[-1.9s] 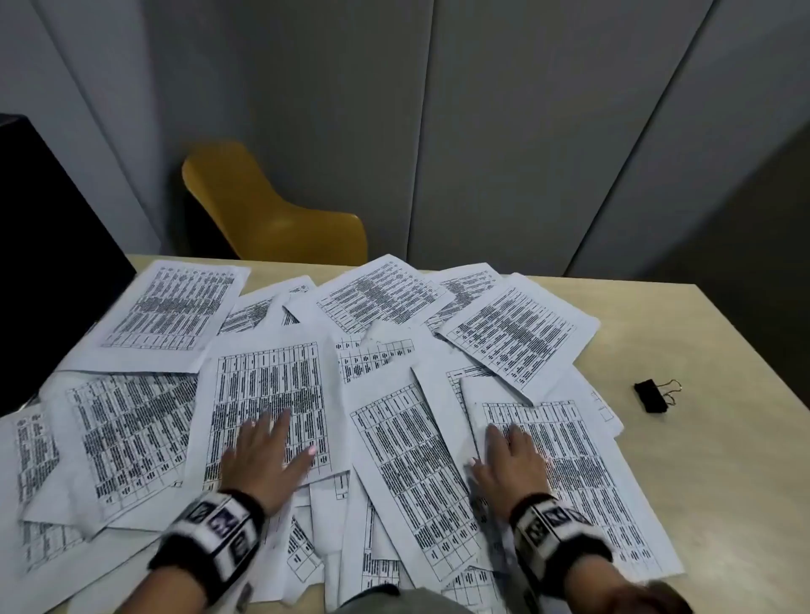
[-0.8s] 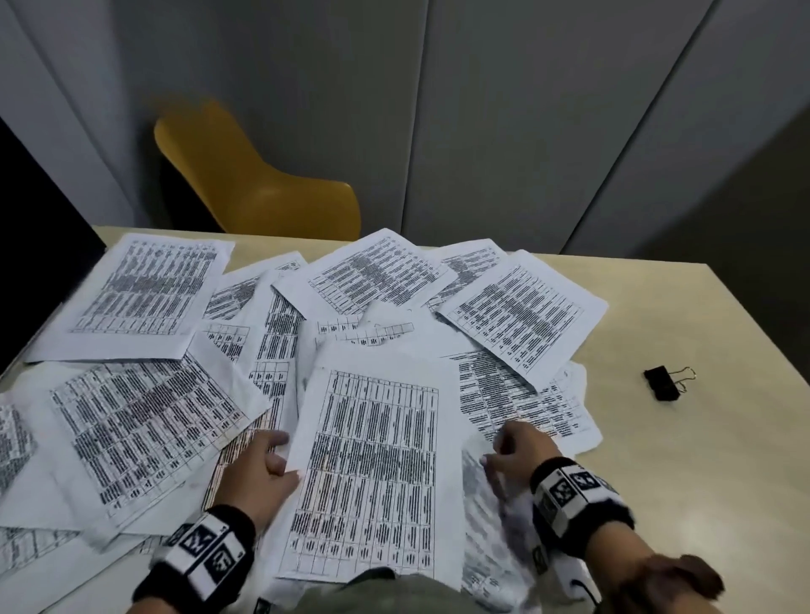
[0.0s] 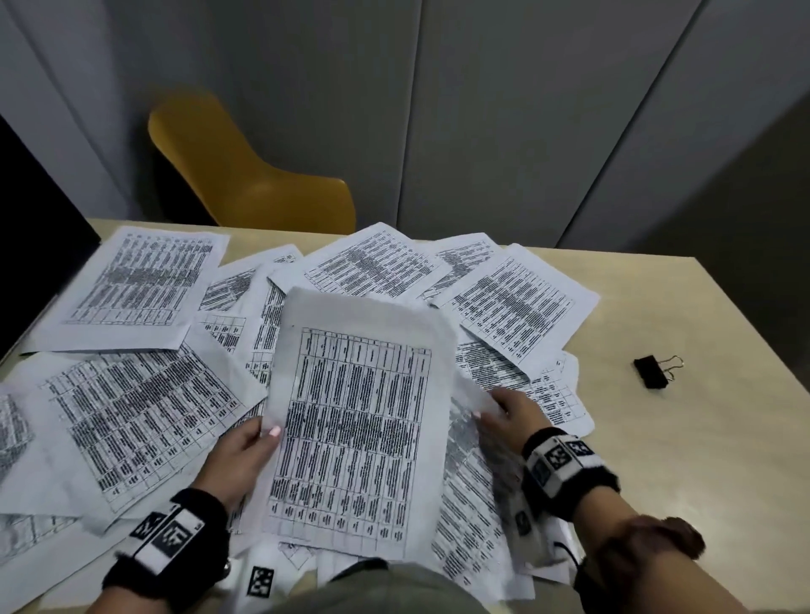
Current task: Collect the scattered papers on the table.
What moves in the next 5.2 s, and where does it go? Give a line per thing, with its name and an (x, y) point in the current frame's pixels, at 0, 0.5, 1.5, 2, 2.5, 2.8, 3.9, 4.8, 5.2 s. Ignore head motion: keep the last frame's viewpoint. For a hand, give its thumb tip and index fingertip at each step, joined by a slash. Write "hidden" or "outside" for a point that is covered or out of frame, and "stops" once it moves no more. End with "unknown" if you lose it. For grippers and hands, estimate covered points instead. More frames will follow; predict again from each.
stack of printed papers: (354, 430) (358, 455) (273, 411) (301, 420) (326, 432) (341, 427) (390, 418) (375, 424) (371, 428)
printed sheet with table: (516, 306) (516, 306) (462, 364) (452, 387) (439, 392) hidden hidden hidden hidden
printed sheet with table: (139, 420) (139, 420) (139, 420) (139, 420) (139, 420) (139, 420) (214, 402) (254, 423) hidden
left hand: (280, 432)/(292, 428) (306, 439)/(302, 426) (227, 417)/(236, 414) (250, 419)/(247, 409) (267, 425)/(265, 409) (281, 424)/(283, 408) (258, 441)/(242, 428) (260, 447)/(249, 431) (239, 454)/(192, 438)
right hand: (478, 412)/(487, 415) (468, 394)/(473, 386) (519, 405)/(568, 381) (536, 402)/(529, 383) (455, 408)/(522, 349) (455, 402)/(468, 396) (454, 401)/(463, 395) (451, 402)/(457, 393) (447, 401)/(455, 389)

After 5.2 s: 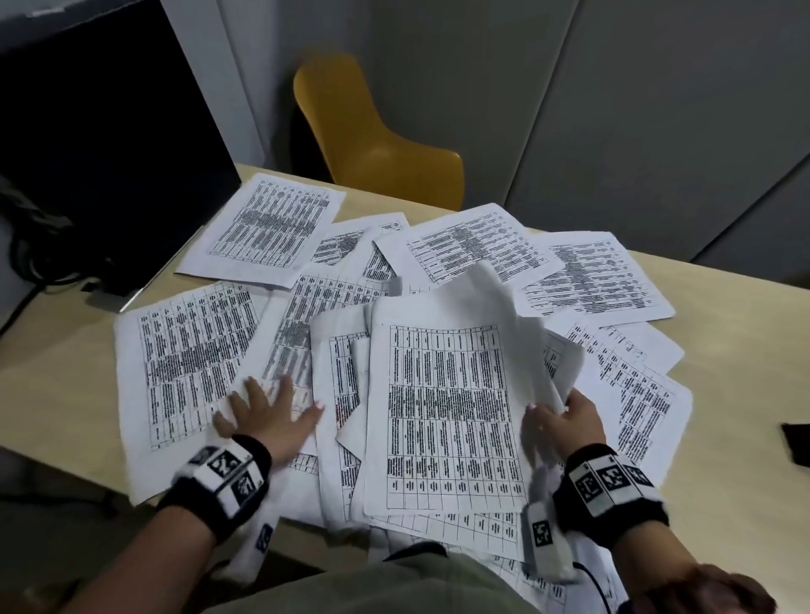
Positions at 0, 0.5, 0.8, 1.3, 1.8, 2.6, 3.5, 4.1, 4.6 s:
stack of printed papers: (445, 411) (450, 410) (435, 415) (448, 390) (413, 394) (473, 381) (464, 389) stops
printed sheet with table: (266, 228) (266, 228) (266, 228) (266, 228) (266, 228) (266, 228) (270, 278) (283, 345) (314, 340)
printed sheet with table: (187, 367) (187, 367) (187, 367) (187, 367) (187, 367) (187, 367) (187, 367) (166, 350) (216, 325)
left hand: (322, 401)/(286, 375) (285, 386)/(252, 370) (273, 420)/(282, 408) (309, 428)/(323, 422) (333, 406)/(322, 387) (319, 307)/(317, 291) (275, 338)/(287, 326) (218, 375)/(138, 364) (267, 390)/(198, 348)
right hand: (532, 407)/(543, 397) (538, 417)/(542, 404) (514, 433)/(530, 427) (530, 421)/(542, 418) (512, 395)/(540, 383) (532, 410)/(531, 405) (525, 410)/(525, 416) (523, 416)/(526, 431) (519, 412)/(527, 433)

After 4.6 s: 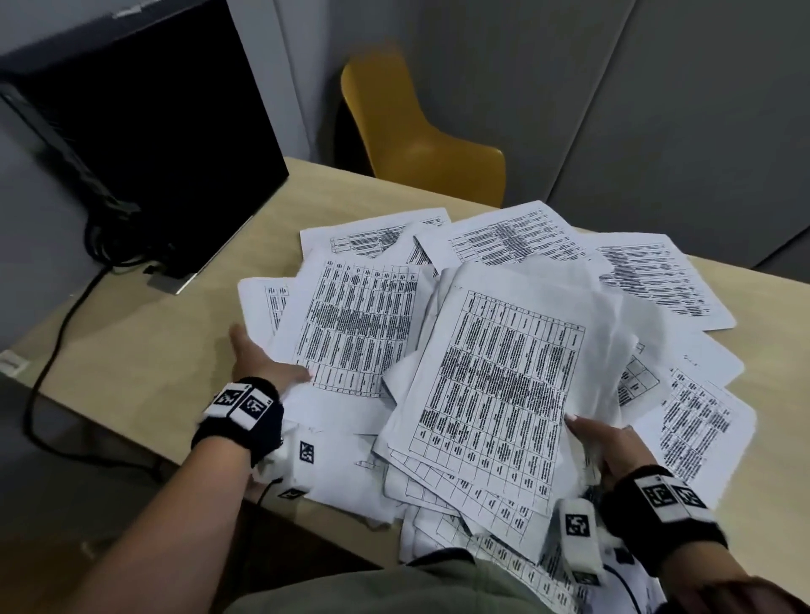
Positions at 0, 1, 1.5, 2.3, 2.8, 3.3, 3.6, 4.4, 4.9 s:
stack of printed papers: (500, 392) (516, 399) (463, 384) (460, 364) (434, 362) (440, 365) (439, 370) (436, 375) (468, 431)
printed sheet with table: (352, 332) (316, 214) hidden hidden hidden hidden hidden hidden hidden
printed sheet with table: (272, 310) (168, 225) hidden hidden hidden hidden hidden hidden hidden
printed sheet with table: (699, 430) (699, 430) (699, 430) (699, 430) (699, 430) (699, 430) (661, 414) (765, 342) (516, 386)
left hand: (307, 376)/(245, 333) (272, 297)/(267, 292) (400, 381)/(390, 372) (404, 374)/(389, 356) (384, 389)/(382, 383) (385, 393)/(383, 390) (384, 393)/(379, 376) (381, 391)/(366, 381) (403, 396)/(384, 387)
right hand: (559, 417)/(565, 440) (561, 422)/(571, 436) (548, 391)/(551, 428) (562, 403)/(568, 400) (578, 447)/(621, 431) (653, 465)/(689, 460) (604, 473)/(634, 463) (734, 397)/(753, 409) (548, 424)/(551, 412)

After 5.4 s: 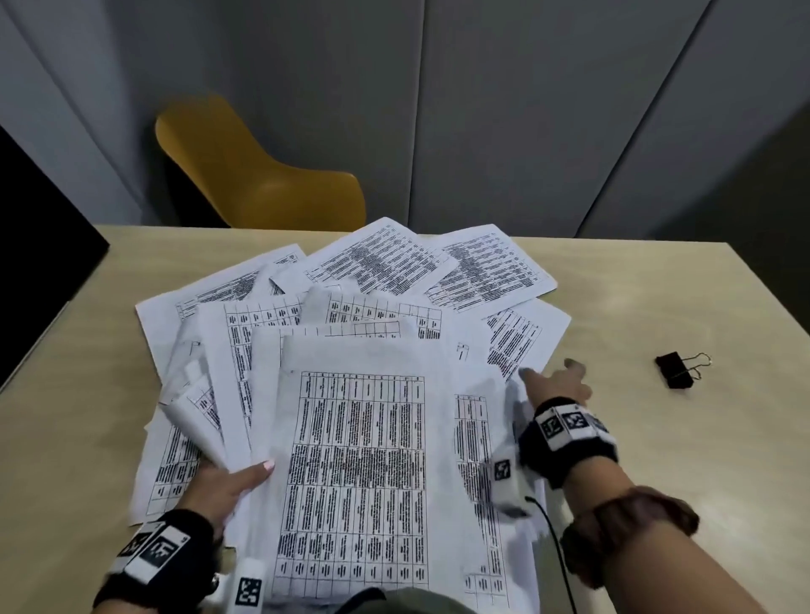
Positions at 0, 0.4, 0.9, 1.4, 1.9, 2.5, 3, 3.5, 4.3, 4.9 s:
stack of printed papers: (354, 462) (351, 466) (352, 469) (354, 469) (357, 464) (337, 458) (349, 463) (278, 448) (265, 462) (272, 469)
printed sheet with table: (521, 339) (526, 336) (534, 375) (590, 372) (788, 369) (456, 345) (348, 320) hidden hidden hidden
left hand: (270, 465)/(264, 446) (272, 466)/(266, 448) (271, 464)/(263, 441) (276, 461)/(263, 454) (275, 466)/(264, 453) (267, 436)/(268, 441) (286, 460)/(268, 447) (205, 464)/(207, 456) (193, 487)/(191, 473) (197, 485)/(196, 469)
right hand: (522, 370)/(564, 363) (518, 400)/(518, 397) (489, 431)/(524, 413) (564, 453)/(576, 438) (639, 449)/(649, 457) (438, 444)/(448, 431) (396, 452)/(410, 443) (447, 398)/(495, 378) (465, 417)/(467, 409) (556, 338)/(558, 328)

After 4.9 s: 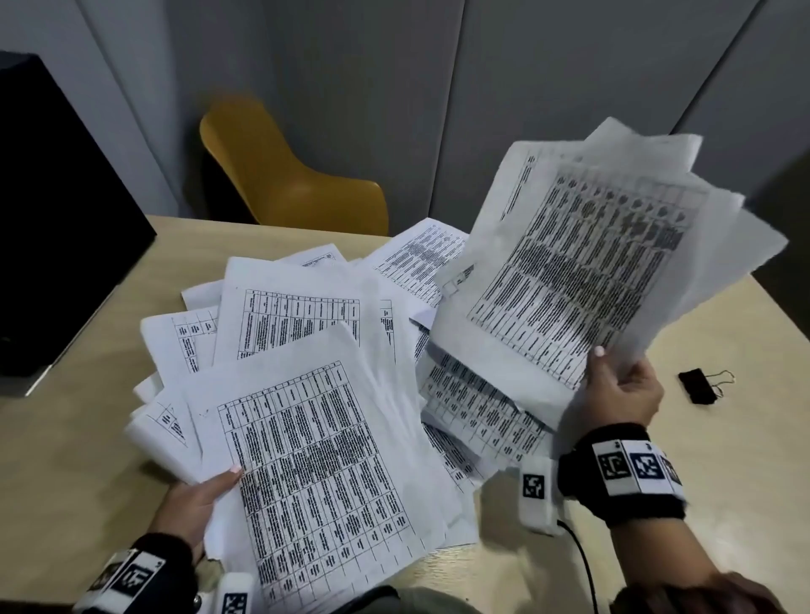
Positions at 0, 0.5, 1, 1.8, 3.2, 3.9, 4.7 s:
stack of printed papers: (310, 456) (304, 451) (416, 398) (468, 384) (546, 375) stops
left hand: (242, 465)/(238, 450) (256, 454)/(255, 444) (316, 420)/(326, 418) (363, 379)/(351, 370) (375, 339)/(349, 309) (384, 342)/(342, 303) (367, 369)/(324, 324)
right hand: (598, 342)/(601, 333) (533, 360)/(533, 361) (472, 402)/(490, 392) (512, 423)/(521, 417) (566, 415)/(556, 426) (561, 416)/(555, 430) (568, 419)/(557, 421)

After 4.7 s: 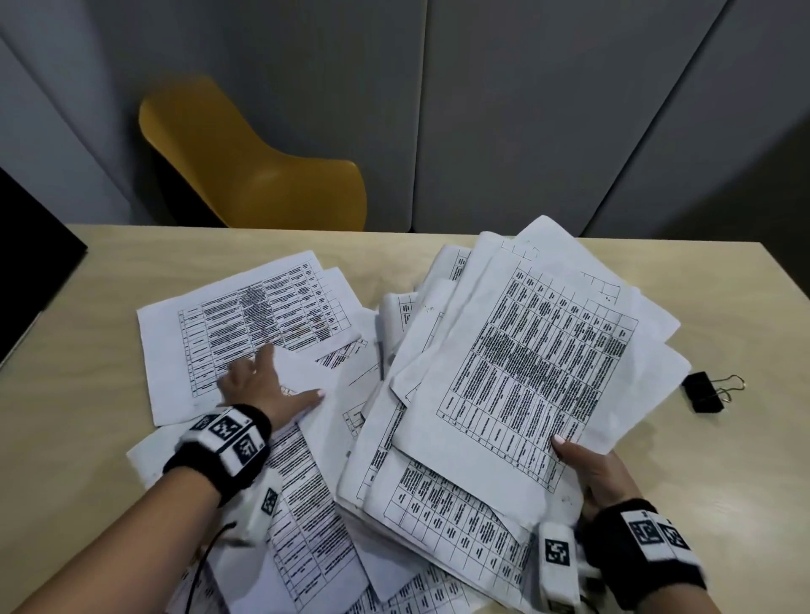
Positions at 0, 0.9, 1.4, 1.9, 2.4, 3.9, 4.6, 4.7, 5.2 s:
stack of printed papers: (519, 392) (516, 397) (485, 407) (462, 426) (471, 417) (462, 425) (530, 403) (532, 405) (516, 393)
left hand: (320, 396)/(271, 344) (309, 407)/(304, 406) (238, 447)/(235, 438) (111, 461)/(115, 452) (97, 346)/(98, 353) (397, 436)/(377, 408) (344, 359)/(313, 327) (345, 363)/(323, 334) (287, 437)/(278, 405)
right hand: (548, 447)/(537, 444) (543, 447)/(535, 443) (528, 453)/(535, 437) (519, 463)/(532, 467) (518, 467)/(530, 468) (495, 472)/(539, 444) (559, 473)/(555, 462) (555, 470)/(546, 467) (547, 450)/(541, 468)

